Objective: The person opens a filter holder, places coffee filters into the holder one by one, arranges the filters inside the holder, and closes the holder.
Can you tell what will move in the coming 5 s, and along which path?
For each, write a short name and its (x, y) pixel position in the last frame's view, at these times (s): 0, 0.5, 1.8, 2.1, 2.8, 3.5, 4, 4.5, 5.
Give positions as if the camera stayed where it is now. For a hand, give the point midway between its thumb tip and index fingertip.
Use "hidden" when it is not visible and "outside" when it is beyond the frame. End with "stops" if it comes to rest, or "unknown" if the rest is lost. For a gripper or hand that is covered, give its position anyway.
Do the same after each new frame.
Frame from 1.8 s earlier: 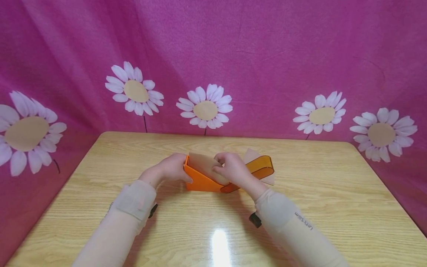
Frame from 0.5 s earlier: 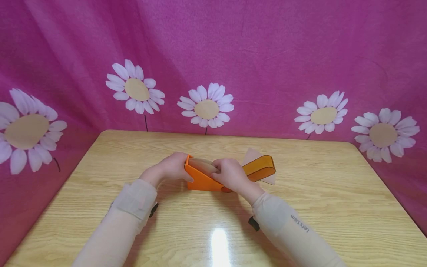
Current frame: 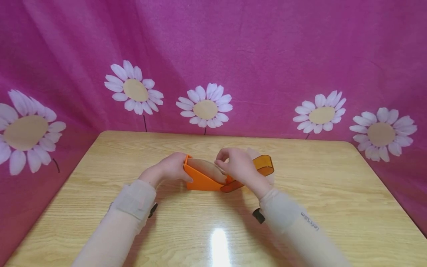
brown paper coffee filter: (258, 162) (258, 162) hidden (258, 160) (261, 147) (262, 143) (259, 136) (248, 131) (238, 134)
right hand: (219, 161) (264, 130) unknown

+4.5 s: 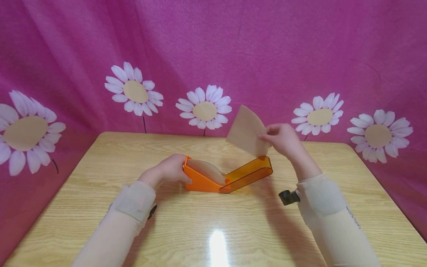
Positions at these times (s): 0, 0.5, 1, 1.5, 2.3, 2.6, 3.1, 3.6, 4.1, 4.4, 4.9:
brown paper coffee filter: (248, 132) (237, 135) (224, 143) (218, 148) (211, 156) (210, 160) (208, 163) (206, 165) (206, 168) stops
right hand: (261, 137) (251, 138) (239, 145) (232, 149) (224, 155) (223, 159) (219, 163) (219, 166) (218, 170) stops

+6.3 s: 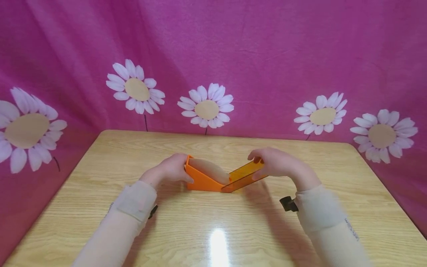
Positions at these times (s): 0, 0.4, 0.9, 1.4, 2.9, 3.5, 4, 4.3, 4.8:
orange filter holder with translucent hinged lid: (207, 180) (208, 181) (207, 181) (208, 178) (216, 171) (221, 167) stops
brown paper coffee filter: (210, 170) (210, 170) (210, 170) (211, 167) (218, 160) (218, 156) hidden hidden hidden
left hand: (198, 173) (198, 174) (198, 173) (199, 170) (207, 162) (212, 160) stops
right hand: (252, 167) (263, 169) (261, 167) (252, 158) (240, 151) (236, 150) (232, 152) (229, 154) (228, 156)

